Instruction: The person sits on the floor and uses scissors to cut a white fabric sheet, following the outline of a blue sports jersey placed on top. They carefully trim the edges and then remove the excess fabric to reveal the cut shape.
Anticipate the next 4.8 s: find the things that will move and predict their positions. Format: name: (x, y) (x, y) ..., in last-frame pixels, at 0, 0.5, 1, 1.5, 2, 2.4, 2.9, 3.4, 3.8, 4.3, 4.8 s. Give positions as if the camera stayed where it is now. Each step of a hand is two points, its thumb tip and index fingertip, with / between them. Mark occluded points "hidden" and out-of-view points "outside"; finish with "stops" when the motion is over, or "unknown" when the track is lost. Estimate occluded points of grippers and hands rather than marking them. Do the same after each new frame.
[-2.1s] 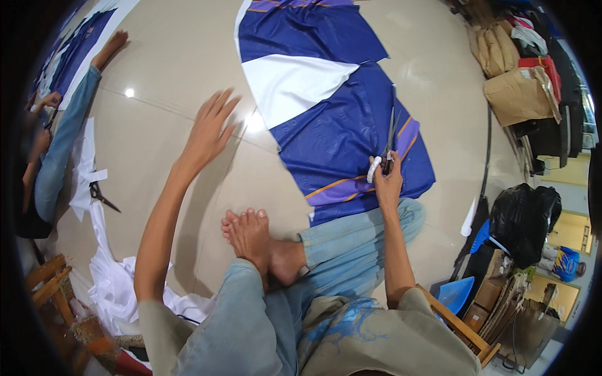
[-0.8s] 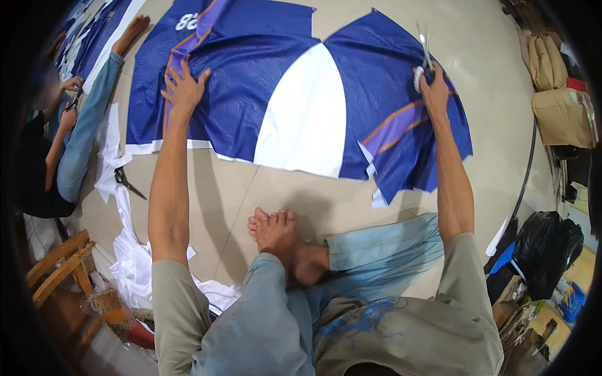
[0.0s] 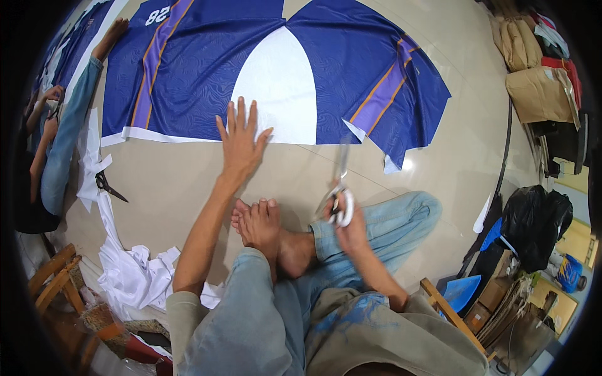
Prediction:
white-handled scissors: (340, 183) (316, 176) (318, 174) (319, 163) (322, 148) (323, 132) (323, 116) (325, 102) (324, 87) (323, 77) (326, 71)
right hand: (340, 196)/(335, 183) (312, 188)/(311, 174) (314, 185)/(314, 171) (316, 174)/(316, 163) (317, 159)/(317, 148) (321, 143)/(319, 134) (322, 126)/(320, 119) (324, 110)/(322, 106) (324, 96)/(321, 95) (323, 83)/(320, 82) (327, 76)/(320, 76)

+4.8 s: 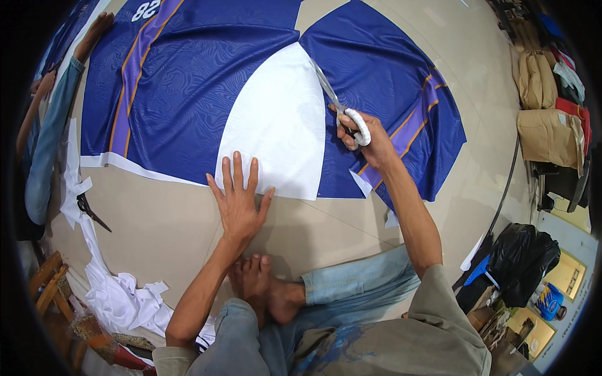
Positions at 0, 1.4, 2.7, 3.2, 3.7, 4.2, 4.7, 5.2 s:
white-handled scissors: (340, 108) (326, 198) (313, 176) (313, 165) (311, 159) (331, 196) (430, 108) (284, 24)
large blue jersey panel with number 28: (181, 77) hidden (174, 124) (173, 123) (173, 123) (173, 123) (178, 109) (190, 91)
small blue jersey sleeve panel: (390, 103) (390, 103) (390, 103) (390, 103) (390, 103) (390, 103) (400, 154) (416, 197)
wedge-shaped white fabric piece: (277, 129) hidden (256, 195) (256, 195) (256, 195) (256, 195) (253, 194) (256, 189)
narrow white fabric strip: (130, 164) hidden (123, 210) (123, 210) (123, 210) (123, 210) (115, 209) (106, 186)
right hand: (342, 117)/(332, 111) (329, 215)/(325, 195) (313, 193)/(313, 173) (313, 181)/(311, 163) (311, 175)/(308, 157) (327, 213)/(335, 187) (418, 123)/(432, 111) (291, 36)/(293, 14)

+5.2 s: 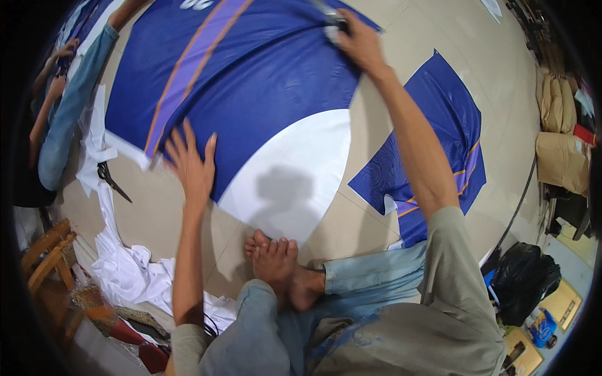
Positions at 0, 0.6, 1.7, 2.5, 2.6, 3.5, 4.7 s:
white-handled scissors: (329, 19) (398, 196) (332, 229) (326, 206) (325, 206) (332, 193) (332, 161)
large blue jersey panel with number 28: (235, 70) (378, 90) stops
wedge-shaped white fabric piece: (290, 174) (286, 141) (250, 130) (249, 130) (249, 130) hidden hidden
narrow white fabric strip: (136, 155) (261, 21) stops
left hand: (215, 139)/(187, 121) (311, 155)/(295, 117) (285, 169)/(242, 134) (283, 168)/(240, 135) unknown
right hand: (335, 31)/(339, 10) (387, 210)/(404, 189) (328, 245)/(325, 224) (323, 226)/(324, 203) (323, 226)/(324, 203) (330, 210)/(330, 188) (332, 177)/(329, 159)

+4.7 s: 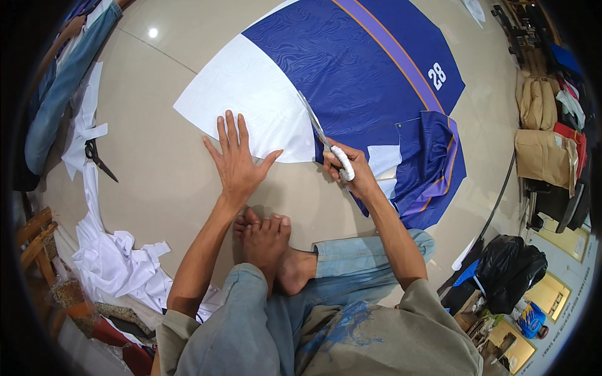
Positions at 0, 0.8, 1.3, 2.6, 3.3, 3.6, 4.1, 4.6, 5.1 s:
white-handled scissors: (325, 141) (321, 124) (313, 105) (275, 59) (369, 133) (381, 117) (365, 146) (405, 72) (348, 142)
large blue jersey panel with number 28: (367, 75) (367, 75) (367, 75) (367, 75) (367, 75) (367, 75) (349, 80) (312, 111) (346, 62)
wedge-shaped white fabric piece: hidden (244, 106) (245, 107) (248, 110) (139, 224) (133, 220) stops
narrow white fabric strip: (277, 8) (277, 8) (277, 8) (277, 8) (277, 8) (277, 8) (279, 10) (218, 140) (264, 45)
right hand: (326, 155)/(322, 141) (321, 134)/(319, 123) (312, 114)/(311, 108) (279, 66)/(276, 63) (362, 149)/(369, 129) (375, 133)/(388, 114) (362, 168)/(379, 144) (401, 83)/(412, 69) (342, 157)/(350, 135)

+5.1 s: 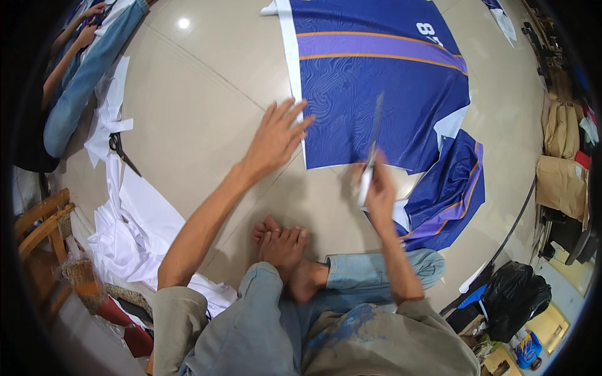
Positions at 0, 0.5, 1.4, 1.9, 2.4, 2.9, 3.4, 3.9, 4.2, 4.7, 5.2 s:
white-handled scissors: (371, 160) (321, 203) (311, 201) (311, 201) (314, 185) (312, 185) (311, 171) (312, 152) (312, 144) (310, 123) (309, 106)
narrow white fabric strip: (293, 56) (291, 60) (294, 77) (293, 79) (293, 80) (293, 78) (293, 79) (294, 78) stops
left hand: (301, 133)/(310, 114) (300, 160)/(300, 167) (303, 157)/(302, 160) (304, 158)/(302, 160) (302, 163)/(301, 164) (294, 165)/(290, 164) (289, 170)/(286, 171) (289, 174)/(286, 175) stops
right hand: (364, 175)/(374, 153) (324, 220)/(317, 202) (309, 219)/(310, 199) (306, 220)/(310, 199) (312, 203)/(311, 184) (308, 201)/(310, 183) (306, 185)/(308, 167) (306, 166)/(307, 152) (308, 159)/(309, 145) (305, 136)/(305, 125) (303, 115)/(301, 110)

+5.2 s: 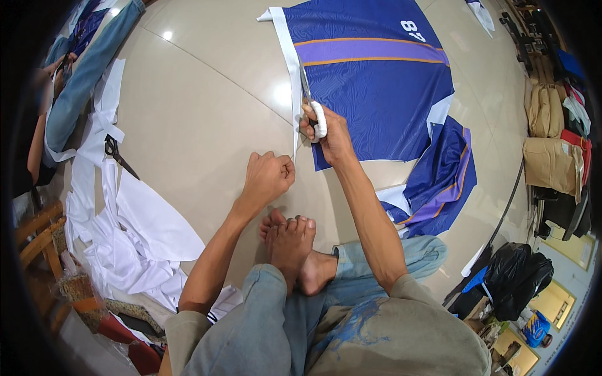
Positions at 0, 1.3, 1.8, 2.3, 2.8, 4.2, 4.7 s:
white-handled scissors: (309, 100) (306, 73) (391, 138) (335, 200) (326, 171) (317, 150) (307, 137)
large blue jersey panel with number 28: (369, 77) (369, 77) (369, 96) (372, 125) stops
narrow white fabric strip: (293, 70) (289, 74) (289, 110) (288, 127) (288, 125) (288, 121) (284, 121)
left hand: (290, 171)/(288, 173) (288, 177)/(289, 178) (251, 214)/(248, 215) (296, 164)/(289, 151) (293, 156)/(290, 156) (298, 161)/(293, 162) (297, 163)/(294, 163)
right hand: (305, 108)/(301, 104) (307, 83)/(302, 81) (390, 157)/(401, 136) (339, 215)/(331, 199) (329, 185)/(322, 169) (318, 167)/(314, 152) (308, 149)/(305, 136)

